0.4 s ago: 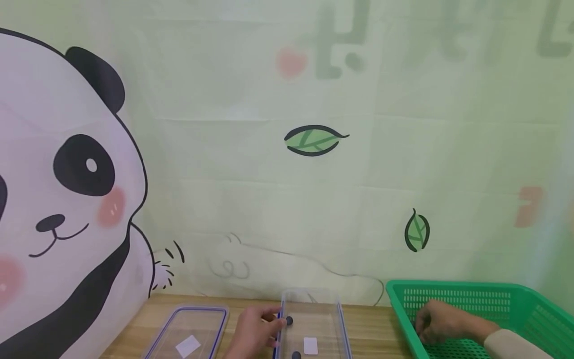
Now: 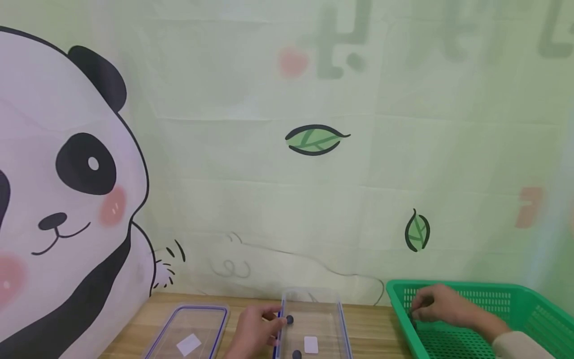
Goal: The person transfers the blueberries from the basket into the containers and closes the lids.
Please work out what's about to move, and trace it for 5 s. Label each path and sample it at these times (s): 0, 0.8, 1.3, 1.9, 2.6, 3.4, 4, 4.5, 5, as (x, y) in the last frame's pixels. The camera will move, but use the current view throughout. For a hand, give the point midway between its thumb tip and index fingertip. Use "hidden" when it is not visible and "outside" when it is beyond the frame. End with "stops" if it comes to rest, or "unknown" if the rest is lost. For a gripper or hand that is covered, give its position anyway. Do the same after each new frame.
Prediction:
blueberry: (412, 315) (381, 276) (341, 296) (317, 320) (303, 350) hidden hidden hidden hidden
right hand: (401, 303) (371, 269) (336, 286) (313, 308) (301, 333) (300, 334) (311, 307) (357, 277) (389, 265)

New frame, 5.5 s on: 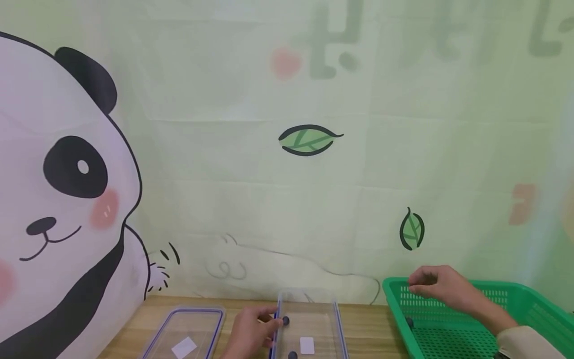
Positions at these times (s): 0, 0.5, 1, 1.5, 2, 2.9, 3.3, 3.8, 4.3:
blueberry: (410, 322) (410, 322) (410, 322) (412, 326) (412, 306) (356, 282) (326, 311) (306, 340) (300, 356)
right hand: (396, 279) (396, 299) (396, 312) (401, 316) (397, 294) (348, 274) (321, 298) (303, 325) (298, 338)

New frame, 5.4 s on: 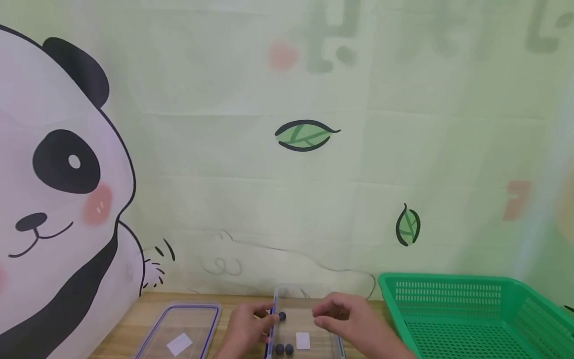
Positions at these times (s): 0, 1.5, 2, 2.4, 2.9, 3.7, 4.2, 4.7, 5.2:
blueberry: hidden hidden hidden hidden hidden (402, 299) (384, 264) (350, 275) (316, 310)
right hand: (308, 306) (389, 273) (396, 302) (394, 310) (394, 315) (388, 289) (374, 258) (345, 268) (313, 297)

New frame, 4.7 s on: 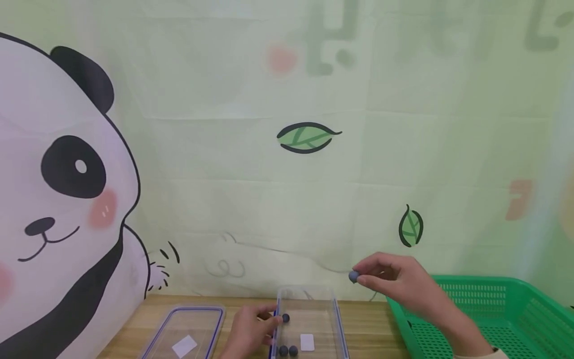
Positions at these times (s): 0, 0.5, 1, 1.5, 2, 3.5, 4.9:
blueberry: (353, 276) (320, 312) (303, 343) hidden hidden (304, 332) (304, 332)
right hand: (348, 269) (316, 299) (300, 326) (297, 341) (298, 337) (380, 261) (395, 311)

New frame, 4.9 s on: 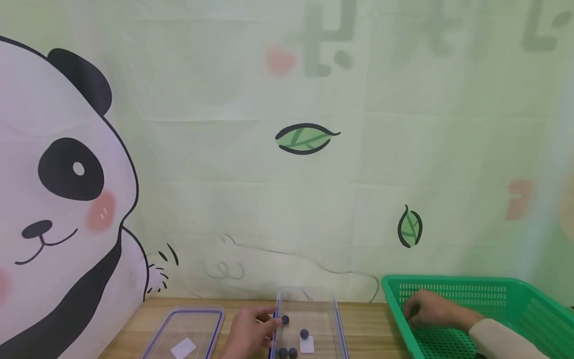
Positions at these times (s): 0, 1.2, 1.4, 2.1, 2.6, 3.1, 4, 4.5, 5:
blueberry: hidden (396, 270) (385, 268) (337, 293) (314, 322) (300, 354) hidden hidden hidden
right hand: (395, 312) (383, 262) (374, 260) (330, 283) (309, 308) (297, 334) (301, 324) (329, 289) (358, 271)

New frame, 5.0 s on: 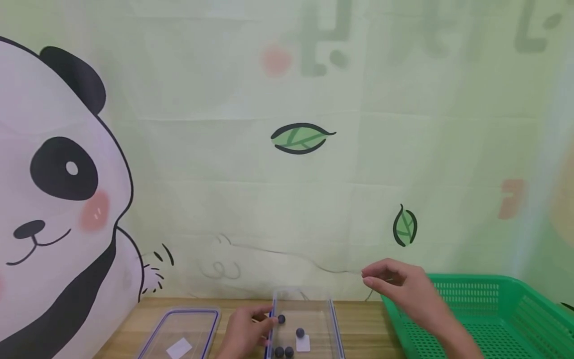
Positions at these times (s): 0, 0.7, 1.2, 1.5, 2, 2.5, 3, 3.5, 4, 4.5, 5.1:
blueberry: hidden hidden hidden hidden hidden hidden hidden (403, 294) (397, 265) (364, 276) (325, 304)
right hand: (353, 269) (387, 257) (392, 282) (391, 293) (389, 305) (388, 307) (389, 310) (389, 283) (384, 258) (356, 267) (319, 292)

